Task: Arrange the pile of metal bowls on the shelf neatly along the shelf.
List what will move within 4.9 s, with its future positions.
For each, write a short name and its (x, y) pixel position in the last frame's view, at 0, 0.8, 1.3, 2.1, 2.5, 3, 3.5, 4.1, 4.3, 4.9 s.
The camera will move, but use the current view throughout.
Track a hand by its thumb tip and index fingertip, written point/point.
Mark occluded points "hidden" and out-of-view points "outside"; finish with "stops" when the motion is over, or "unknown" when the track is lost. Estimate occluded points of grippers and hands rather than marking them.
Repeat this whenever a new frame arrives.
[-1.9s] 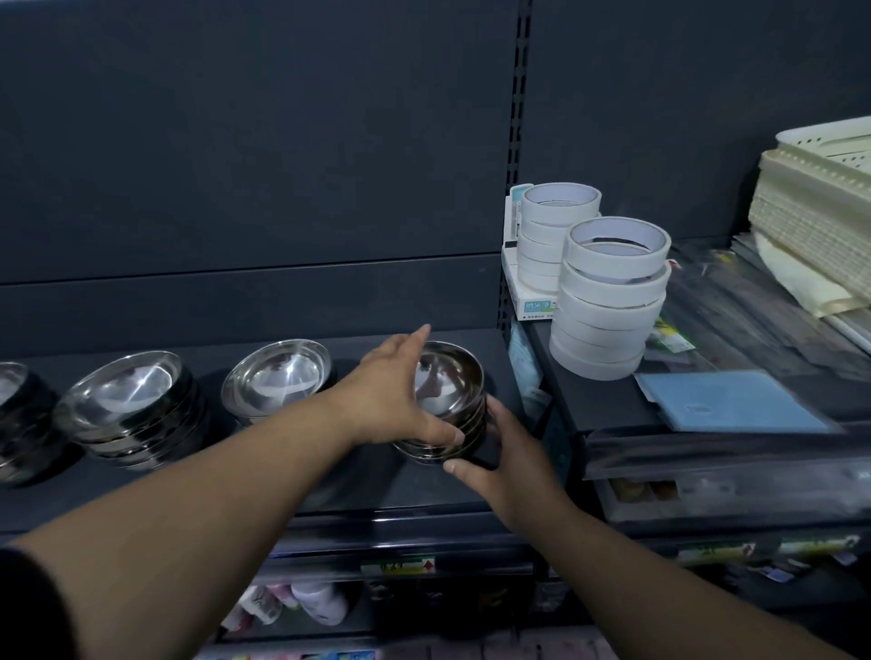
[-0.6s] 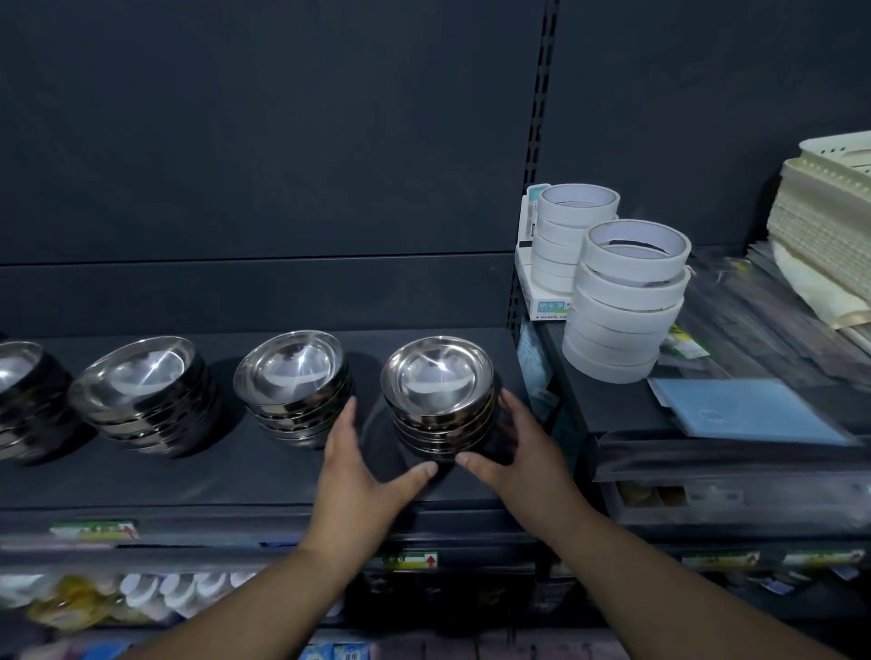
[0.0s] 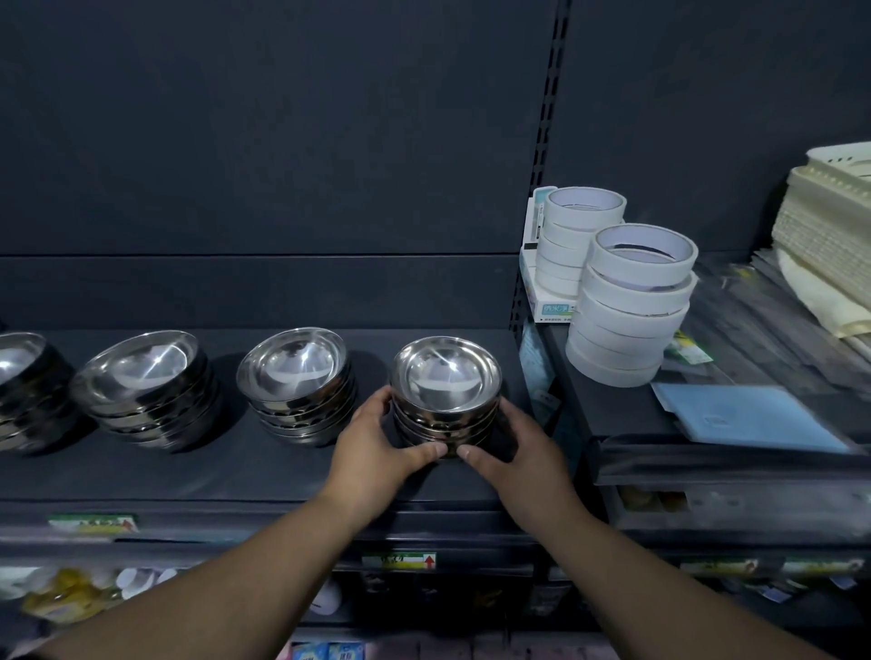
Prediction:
stack of steel bowls: (445, 393) (445, 390) (445, 390) (450, 398) (449, 398) (449, 398) (451, 397) (491, 398) stops
left hand: (452, 450)/(400, 387) (448, 431)/(397, 358) (446, 440)/(394, 356) (447, 456)/(405, 383) (441, 457)/(407, 393) (443, 456)/(408, 393) (440, 456)/(399, 387) (250, 509)/(241, 461) (141, 500)/(119, 455) (169, 446)/(110, 387)
right hand: (459, 451)/(484, 395) (460, 426)/(493, 362) (458, 440)/(497, 364) (458, 468)/(484, 398) (457, 463)/(477, 404) (461, 461)/(484, 402) (464, 469)/(490, 407) (341, 535)/(380, 488) (256, 522)/(330, 455) (274, 443)/(363, 378)

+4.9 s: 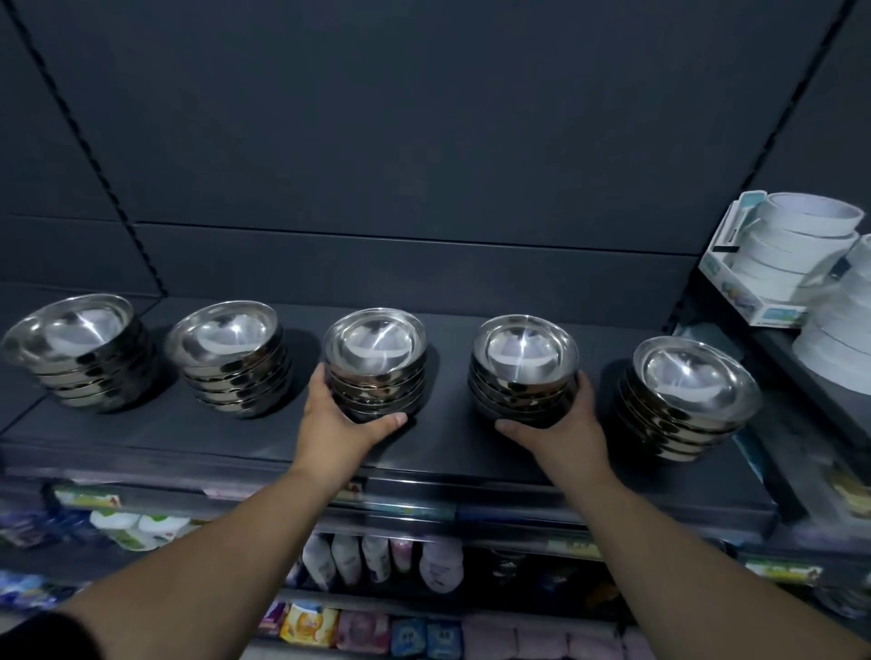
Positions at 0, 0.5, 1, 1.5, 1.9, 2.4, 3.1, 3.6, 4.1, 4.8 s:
stack of steel bowls: (231, 358) (231, 358) (231, 358) (231, 358) (231, 358) (231, 358) (250, 354) (262, 350) (257, 347) (245, 346)
stack of steel bowls: (83, 352) (83, 352) (83, 352) (83, 352) (83, 352) (83, 352) (100, 343) (100, 336) stops
left hand: (404, 419)/(334, 359) (401, 411)/(346, 357) (401, 410)/(350, 357) (395, 423)/(345, 366) (256, 462)/(257, 424) (53, 428)/(28, 386) (101, 404)/(80, 347) (103, 391)/(80, 329) (103, 374)/(67, 309) (104, 353)/(47, 282)
right hand: (496, 424)/(568, 369) (482, 409)/(549, 361) (485, 407)/(555, 370) (504, 443)/(547, 430) (335, 448)/(368, 432) (185, 428)/(280, 381) (185, 399)/(283, 362) (196, 396)/(295, 352) (189, 390)/(294, 342) (181, 373)/(297, 326)

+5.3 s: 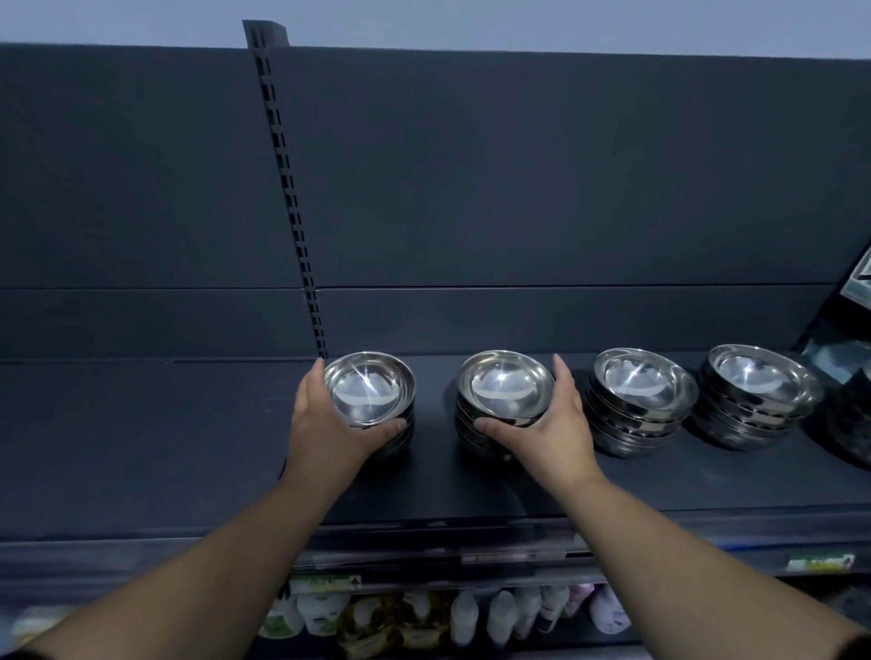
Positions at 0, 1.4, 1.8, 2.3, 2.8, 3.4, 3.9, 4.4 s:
stack of steel bowls: (853, 415) (853, 415) (853, 415) (853, 415) (853, 415) (853, 415) (863, 398) outside
left hand: (405, 421)/(320, 354) (395, 427)/(320, 360) (542, 498)/(512, 414) (666, 461)/(571, 390) (672, 452)/(566, 416) (776, 458)/(664, 402) (788, 444)/(693, 387) (778, 453)/(682, 397)
right hand: (477, 424)/(555, 353) (485, 433)/(557, 366) (653, 487)/(675, 456) (781, 461)/(837, 384) (760, 446)/(827, 374) outside (857, 444)/outside (861, 466)/outside

